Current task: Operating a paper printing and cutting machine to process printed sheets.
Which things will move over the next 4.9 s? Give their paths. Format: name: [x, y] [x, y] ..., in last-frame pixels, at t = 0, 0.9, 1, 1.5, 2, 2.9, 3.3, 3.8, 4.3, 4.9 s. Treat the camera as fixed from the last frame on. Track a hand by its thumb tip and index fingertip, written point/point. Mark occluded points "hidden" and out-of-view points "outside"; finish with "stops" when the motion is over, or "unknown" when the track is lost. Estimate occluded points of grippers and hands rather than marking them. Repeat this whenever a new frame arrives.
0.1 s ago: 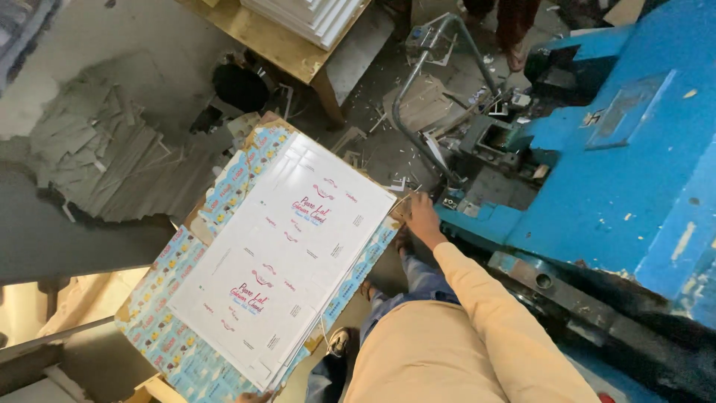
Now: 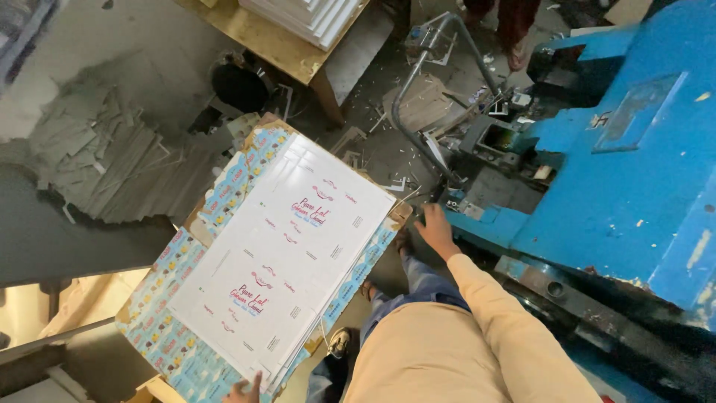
white printed sheet: hidden [654, 93] [628, 86] [420, 155] [271, 249] [265, 251] [257, 252] [254, 252] [260, 254] [329, 256]
right hand: [414, 221]/[421, 203] [447, 281]/[452, 257] [457, 281]/[461, 259] [506, 231]/[480, 232] [385, 199]/[384, 193] [381, 204]/[394, 197] [368, 193]/[377, 174] [367, 195]/[378, 174] [396, 234]/[399, 217] [444, 276]/[445, 260]

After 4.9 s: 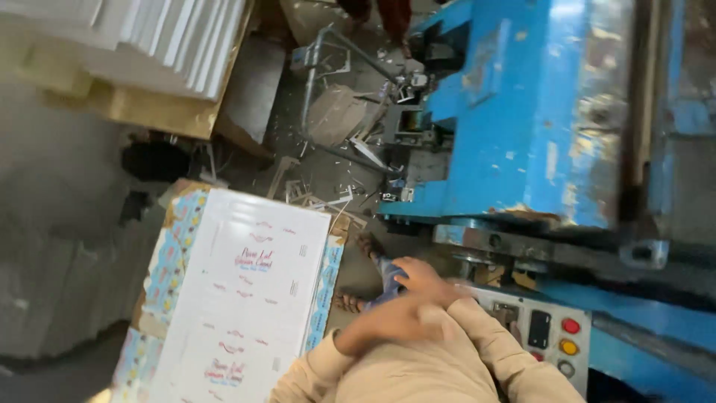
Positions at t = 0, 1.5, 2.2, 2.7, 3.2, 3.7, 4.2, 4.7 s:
white printed sheet: hidden [265, 289] [257, 288] [244, 296] [242, 299] [244, 302] [282, 278] [282, 278]
white printed sheet: hidden [446, 112] [446, 112] [446, 112] hidden hidden hidden [526, 46]
left hand: [446, 333]/[461, 298] [172, 389]/[155, 401] [196, 392]/outside outside outside [252, 368]/[241, 372] [491, 300]/[510, 262] [457, 128]/[454, 134]
right hand: [395, 277]/[392, 261] [358, 219]/[356, 217] [350, 212]/[352, 215] [342, 216]/[343, 201] [344, 212]/[341, 204] [365, 223]/[365, 218] [412, 271]/[409, 262] [458, 256]/[457, 246]

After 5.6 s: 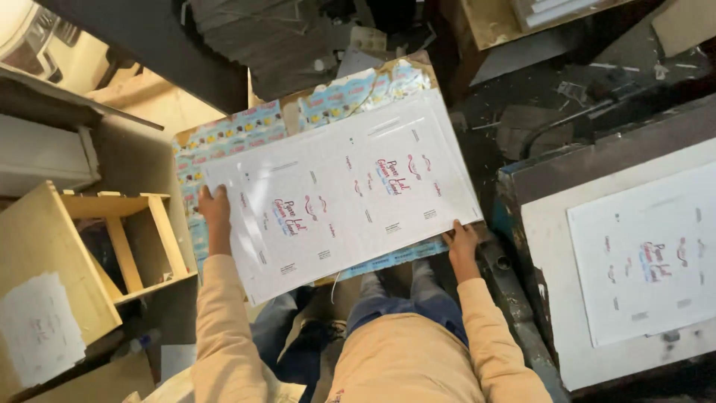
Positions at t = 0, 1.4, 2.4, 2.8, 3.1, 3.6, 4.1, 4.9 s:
white printed sheet: [341, 196] [331, 184] [334, 193] [334, 193] [334, 193] hidden hidden hidden
white printed sheet: [658, 257] [658, 257] [658, 257] [658, 257] outside [428, 204] [348, 216] [352, 206]
left hand: [221, 186]/[214, 189] [257, 293]/[242, 285] [418, 312]/[431, 294] [633, 349]/[629, 311] [597, 238]/[588, 233] [303, 149]/[298, 144] [250, 234]/[230, 236] [248, 239]/[239, 238]
right hand: [456, 220]/[455, 216] [455, 217]/[463, 204] [449, 273]/[468, 253] [460, 334]/[473, 324] [497, 344]/[509, 336] [542, 289]/[524, 277] [462, 240]/[460, 239] [467, 238]/[467, 244]

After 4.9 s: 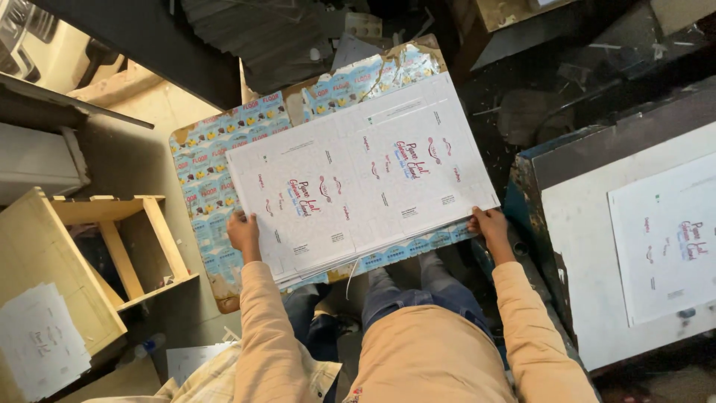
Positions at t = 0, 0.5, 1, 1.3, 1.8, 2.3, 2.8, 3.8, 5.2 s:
white printed sheet: [675, 237] [675, 237] [675, 237] [675, 237] [675, 237] [648, 195] [367, 175] [362, 185] [349, 188]
left hand: [252, 213]/[243, 213] [257, 239]/[245, 239] [268, 258]/[244, 255] [379, 220]/[372, 205] [686, 400]/[692, 359] [517, 157]/[498, 146] [240, 175]/[225, 167] [258, 207]/[237, 204] [267, 240]/[247, 238]
right hand: [475, 209]/[474, 215] [475, 207]/[487, 186] [474, 211]/[491, 202] [474, 258]/[489, 246] [493, 312]/[503, 303] [548, 340]/[535, 327] [485, 216]/[483, 211] [473, 217]/[481, 228] [488, 221]/[499, 210]

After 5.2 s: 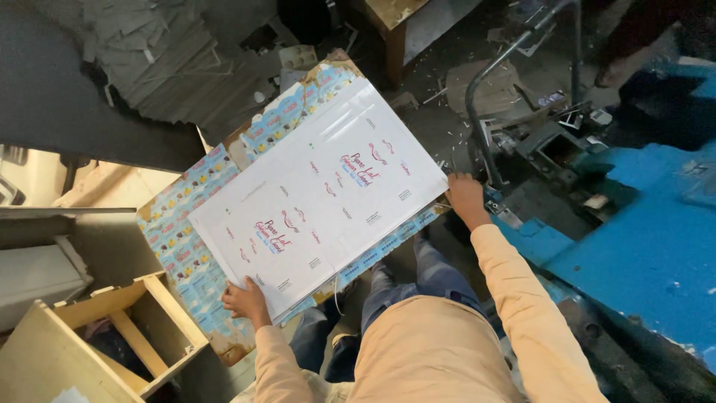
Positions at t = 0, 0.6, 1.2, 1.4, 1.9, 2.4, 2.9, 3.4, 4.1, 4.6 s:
white printed sheet: [627, 165] [627, 165] [559, 193] [476, 161] [333, 201] [334, 197] [327, 196] [316, 198] [307, 198] [307, 198]
left hand: [248, 274]/[229, 277] [617, 312]/[633, 275] [506, 152]/[500, 153] [354, 155]/[348, 154] [228, 235]/[212, 240] [218, 245]/[212, 237] [237, 253]/[225, 263] [279, 326]/[261, 325] [348, 268]/[341, 251] outside/[700, 283]
right hand: [446, 194]/[453, 181] [437, 195]/[439, 190] [555, 298]/[538, 293] [567, 249]/[538, 243] [454, 182]/[457, 176] [460, 177]/[461, 170] [446, 182]/[459, 161] [448, 182]/[450, 172] [446, 197]/[455, 179] [487, 304]/[501, 282]

